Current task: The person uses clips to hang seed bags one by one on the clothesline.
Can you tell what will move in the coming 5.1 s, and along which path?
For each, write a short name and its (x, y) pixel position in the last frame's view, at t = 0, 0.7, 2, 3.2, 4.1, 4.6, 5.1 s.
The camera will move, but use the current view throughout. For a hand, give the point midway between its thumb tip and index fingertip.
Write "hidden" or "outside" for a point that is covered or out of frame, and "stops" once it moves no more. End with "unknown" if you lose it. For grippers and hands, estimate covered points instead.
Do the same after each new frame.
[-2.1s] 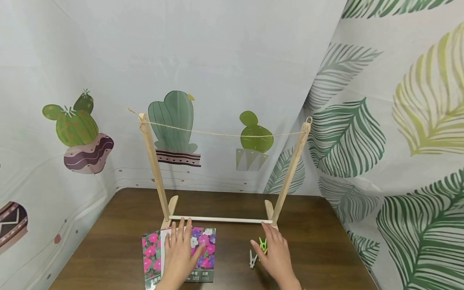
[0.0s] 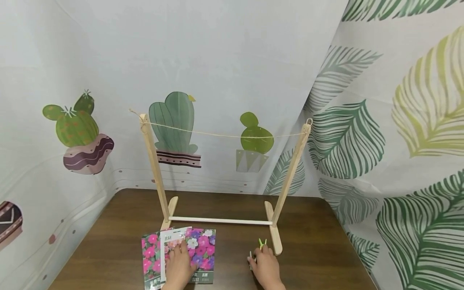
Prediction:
pink and purple petunia seed packet: (202, 255) (202, 255) (202, 251) (201, 246) (198, 246) (195, 243) (191, 240)
gray clip: (251, 260) (251, 260) hidden (249, 253) (248, 249) (246, 246) (244, 240)
left hand: (191, 255) (190, 256) (190, 257) (186, 248) (182, 245) (179, 243) (175, 238)
right hand: (252, 260) (251, 261) (250, 260) (250, 251) (248, 245) (247, 242) (245, 237)

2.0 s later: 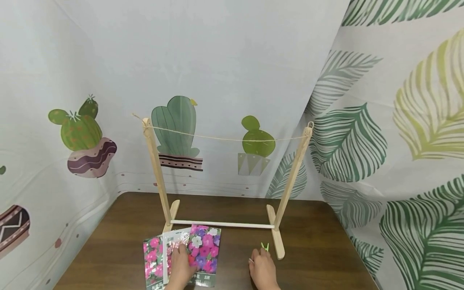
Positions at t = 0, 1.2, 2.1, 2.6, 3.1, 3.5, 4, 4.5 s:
pink and purple petunia seed packet: (204, 255) (202, 249) (199, 249) (197, 247) (193, 243) (192, 238) (192, 232) (190, 228)
gray clip: hidden (251, 257) (250, 253) (248, 249) (245, 243) (243, 237) (240, 230) (240, 223)
left hand: (192, 260) (187, 251) (183, 248) (181, 247) (177, 242) (176, 238) (176, 232) (174, 226)
right hand: (252, 264) (252, 254) (250, 248) (249, 246) (247, 240) (243, 234) (239, 227) (238, 218)

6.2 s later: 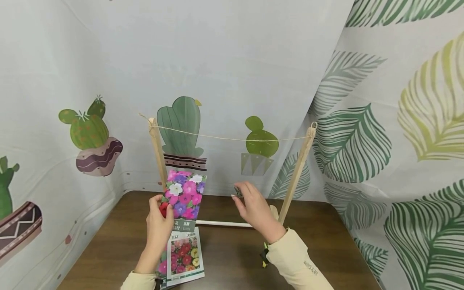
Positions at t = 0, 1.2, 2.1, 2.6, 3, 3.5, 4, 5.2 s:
pink and purple petunia seed packet: (183, 201) (177, 178) (176, 165) (177, 161) (177, 160) (176, 160) (175, 160) (181, 160)
gray clip: (238, 193) (228, 162) (205, 131) (190, 122) (184, 122) (181, 125) (179, 130) (179, 132)
left hand: (166, 202) (158, 182) (157, 167) (159, 163) stops
right hand: (234, 192) (226, 162) (205, 133) (190, 122) (184, 121) (182, 123) (179, 125) (183, 125)

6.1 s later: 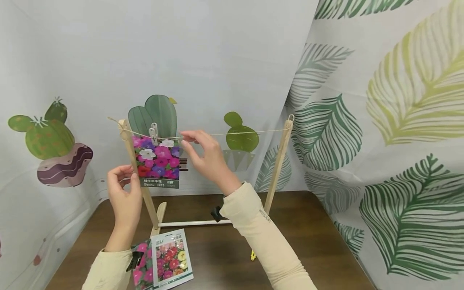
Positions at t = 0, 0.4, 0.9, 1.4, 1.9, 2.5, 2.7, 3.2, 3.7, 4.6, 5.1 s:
left hand: (130, 172) (130, 190) (141, 198) (153, 211) (155, 224) (158, 238) (160, 243) (162, 253) (163, 262) stops
right hand: (182, 140) (204, 155) (236, 170) (243, 189) (248, 206) (254, 220) (254, 225) (254, 237) (255, 244) (256, 248) (258, 249)

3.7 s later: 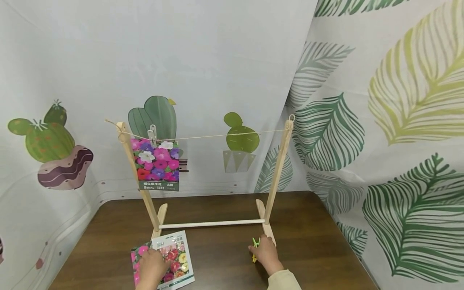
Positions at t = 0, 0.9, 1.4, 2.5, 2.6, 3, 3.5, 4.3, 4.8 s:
white-bordered flower seed packet: (174, 260) (173, 259) (174, 259) (172, 259) (171, 258) (169, 255) (170, 249) (173, 242) (177, 236)
yellow clip: (254, 258) (254, 259) hidden (257, 254) (257, 254) hidden hidden (254, 232) (251, 227)
left hand: (164, 263) (164, 266) (163, 264) (156, 258) (155, 256) (155, 249) (157, 243) (160, 235) (163, 230)
right hand: (256, 245) (257, 250) (259, 251) (261, 254) (261, 254) (260, 253) (262, 246) (257, 237) (252, 230)

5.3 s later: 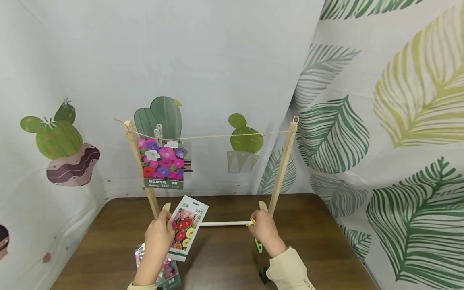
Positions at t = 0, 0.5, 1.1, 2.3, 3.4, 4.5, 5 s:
white-bordered flower seed packet: (184, 228) (190, 222) (191, 214) (194, 198) (198, 184) (205, 175) (205, 171)
yellow clip: (251, 222) (251, 216) (249, 208) (242, 189) (239, 164) (231, 138) (222, 128)
left hand: (171, 220) (174, 214) (174, 209) (175, 194) (180, 179) (186, 172) (187, 169)
right hand: (252, 223) (251, 218) (247, 209) (240, 187) (238, 165) (231, 139) (222, 130)

